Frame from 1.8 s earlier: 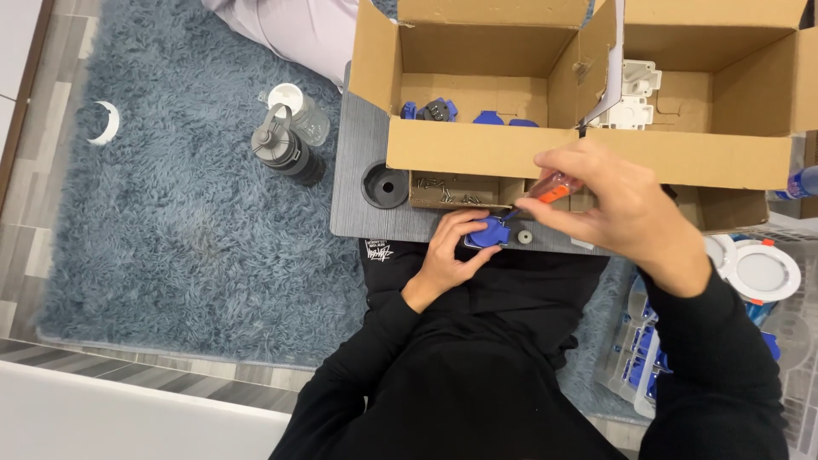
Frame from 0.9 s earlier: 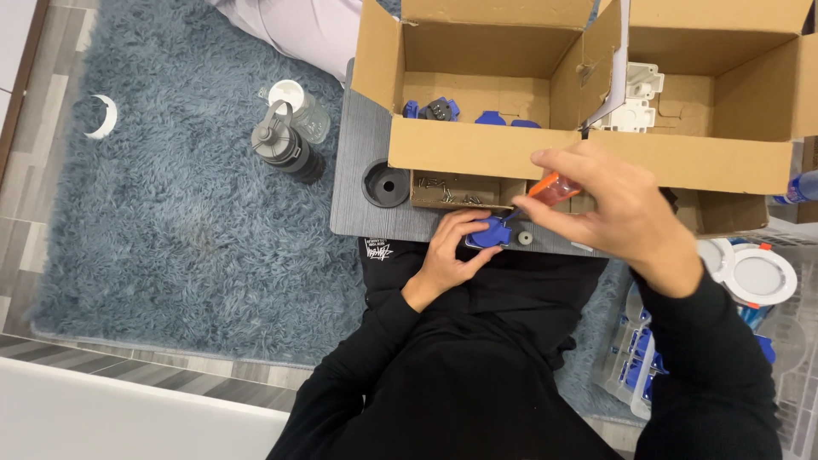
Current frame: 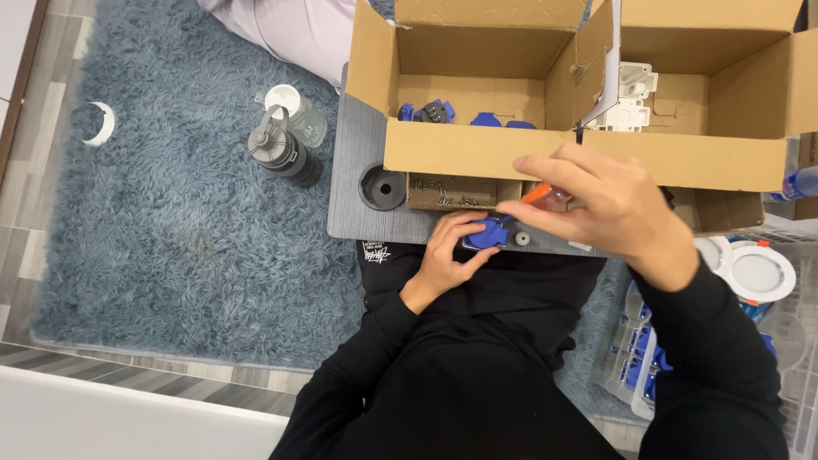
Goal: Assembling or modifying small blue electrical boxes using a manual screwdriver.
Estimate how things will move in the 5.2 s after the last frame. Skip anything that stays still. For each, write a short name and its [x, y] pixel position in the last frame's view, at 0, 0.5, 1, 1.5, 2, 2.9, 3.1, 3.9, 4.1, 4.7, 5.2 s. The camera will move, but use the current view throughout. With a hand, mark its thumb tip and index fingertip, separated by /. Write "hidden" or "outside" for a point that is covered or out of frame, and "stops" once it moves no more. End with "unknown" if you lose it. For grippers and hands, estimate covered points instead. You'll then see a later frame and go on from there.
orange-handled screwdriver: [541, 197] [542, 209] [545, 205] [532, 203] [539, 211] [542, 216] [544, 214] [546, 207] [547, 209] stops
right hand: [503, 207]/[523, 166] [556, 226]/[525, 159] [502, 205]/[536, 159] [524, 224]/[522, 176] [524, 234]/[520, 176] [546, 231]/[529, 190] [514, 211]/[531, 179] [517, 207]/[546, 173] [517, 203]/[541, 166] [514, 219]/[541, 180] [566, 227]/[530, 179]

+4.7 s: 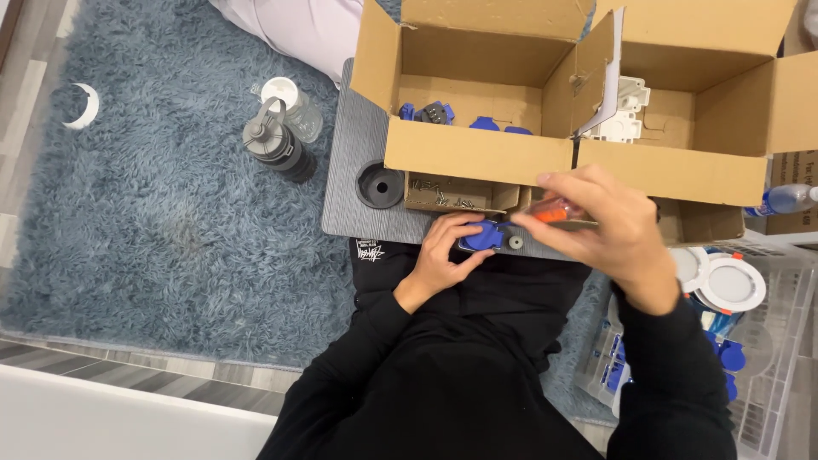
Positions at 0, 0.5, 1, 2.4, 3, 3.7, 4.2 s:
orange-handled screwdriver: [546, 212] [552, 217] [550, 209] [542, 216] [547, 210] [609, 216] [519, 202]
left hand: [493, 252]/[480, 228] [493, 250]/[481, 226] [492, 249]/[481, 228] [492, 252]/[480, 228] [492, 251]/[482, 229] [493, 254]/[479, 232] [534, 311]/[533, 313]
right hand: [516, 220]/[545, 183] [568, 230]/[538, 180] [518, 204]/[542, 167] [549, 229]/[539, 192] [531, 224]/[540, 178] [608, 211]/[632, 193] [508, 211]/[531, 188]

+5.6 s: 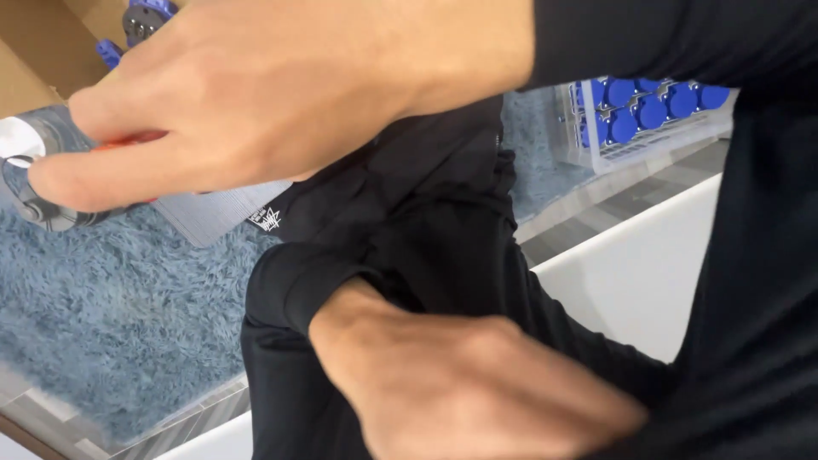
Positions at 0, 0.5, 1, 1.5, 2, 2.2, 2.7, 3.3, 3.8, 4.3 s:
orange-handled screwdriver: [121, 148] [303, 39] [375, 47] [442, 53] [437, 73] [442, 74] [422, 90] [366, 94] [378, 94] [347, 111]
blue lidded electrical socket box: [321, 128] [321, 128] [321, 128] [321, 128] [321, 128] [321, 128] [313, 119] [338, 114] [344, 116] [332, 116]
small metal screw: hidden hidden hidden [278, 176] [289, 183] [301, 187] [304, 203] hidden hidden hidden
left hand: outside/[615, 448] [519, 220]/[538, 213] [296, 173]/[278, 129] [297, 170]/[289, 163] [313, 171]/[304, 167] [322, 174]/[314, 172] [364, 167]/[335, 138] [352, 134]/[322, 116] [359, 125]/[325, 115] [350, 129]/[317, 118]
right hand: [139, 123]/[90, 174] [398, 49]/[321, 73] unknown

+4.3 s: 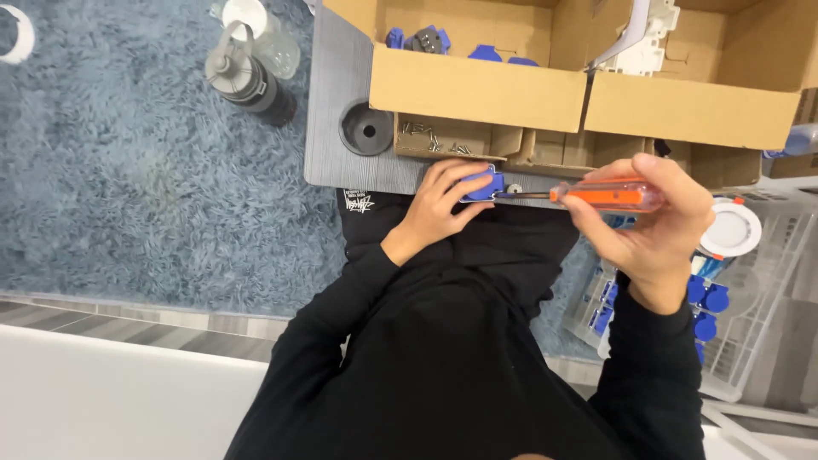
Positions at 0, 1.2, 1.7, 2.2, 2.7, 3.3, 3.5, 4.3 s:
orange-handled screwdriver: [592, 197] [580, 194] [575, 193] [573, 211] [567, 200] [563, 201] stops
right hand: [567, 197]/[638, 160] [585, 204]/[606, 140] [539, 204]/[602, 152] [575, 226]/[581, 171] [521, 219]/[585, 155] [540, 207]/[571, 158] [514, 202]/[575, 161] [521, 210]/[560, 165]

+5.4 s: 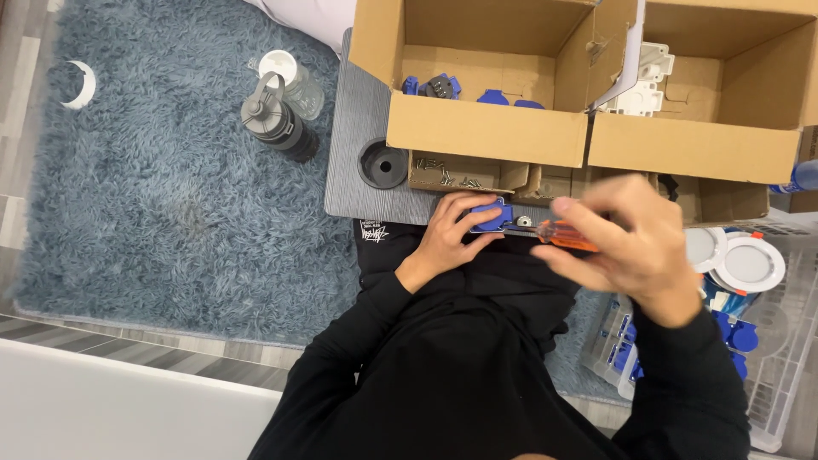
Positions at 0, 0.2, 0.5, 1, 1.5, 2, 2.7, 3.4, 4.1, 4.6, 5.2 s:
orange-handled screwdriver: [560, 233] [564, 237] [561, 230] [553, 238] [574, 236] [590, 203] [542, 190] [616, 227] [624, 235] [622, 233] [492, 215]
small metal screw: hidden hidden hidden hidden hidden hidden hidden [461, 194] [469, 203] [478, 217] [470, 221]
left hand: [502, 232]/[498, 211] [502, 231]/[499, 211] [502, 234]/[499, 211] [503, 232]/[500, 211] [506, 235]/[502, 215] [504, 236]/[499, 216] [498, 238]/[497, 218] [460, 199]/[464, 191] [465, 203]/[468, 200] [478, 223]/[482, 217] [502, 237]/[515, 218]
right hand: [535, 247]/[562, 201] [586, 252]/[558, 211] [534, 239]/[560, 221] [566, 247]/[542, 224] [539, 248]/[600, 214] [595, 201]/[633, 188] [543, 193]/[577, 188] [647, 235]/[685, 226] [650, 240]/[699, 234] [641, 234]/[688, 224] [524, 260]/[555, 213]

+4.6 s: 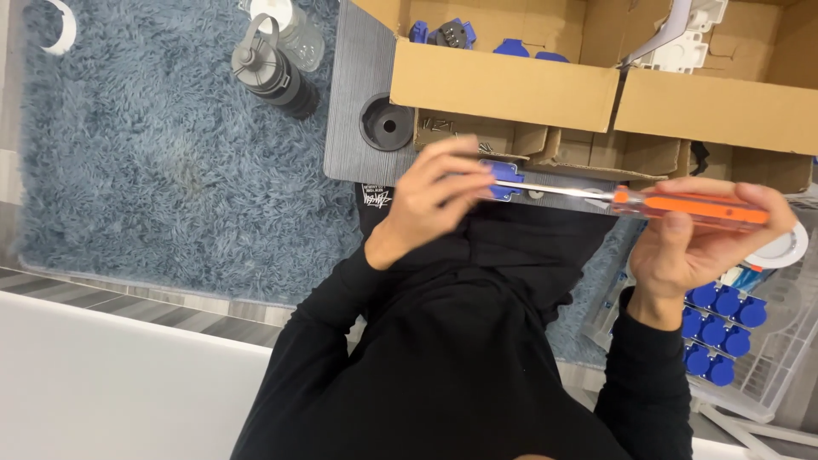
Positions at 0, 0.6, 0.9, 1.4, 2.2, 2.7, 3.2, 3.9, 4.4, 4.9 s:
orange-handled screwdriver: [652, 204] [506, 180] [436, 187] [481, 180] [496, 211] [496, 204] [515, 207] [507, 211] [511, 204] [512, 206]
blue lidded electrical socket box: [502, 180] [502, 180] [502, 180] [501, 177] [511, 180] [520, 188] [516, 203] [512, 205] [510, 207] [503, 202]
small round metal washer: [536, 193] [536, 193] [536, 193] [536, 193] [536, 193] [536, 193] [536, 193] [554, 207] [587, 196] [649, 176]
small metal screw: [489, 181] [481, 187] [475, 190] hidden hidden hidden hidden hidden hidden hidden
left hand: [489, 189]/[494, 182] [515, 205]/[533, 185] [444, 193]/[439, 173] [476, 188]/[510, 187] [495, 201]/[525, 189] [494, 199]/[526, 180] [504, 205]/[557, 190] [531, 219]/[549, 177] [503, 212]/[544, 171] [507, 202]/[552, 177]
right hand: [674, 206]/[732, 196] [538, 231]/[575, 179] [490, 218]/[526, 191] [494, 211]/[521, 189] [506, 207]/[531, 185] [494, 207]/[526, 179] [497, 202]/[526, 174] [550, 198]/[557, 191] [480, 210]/[503, 184] [477, 196]/[497, 184]

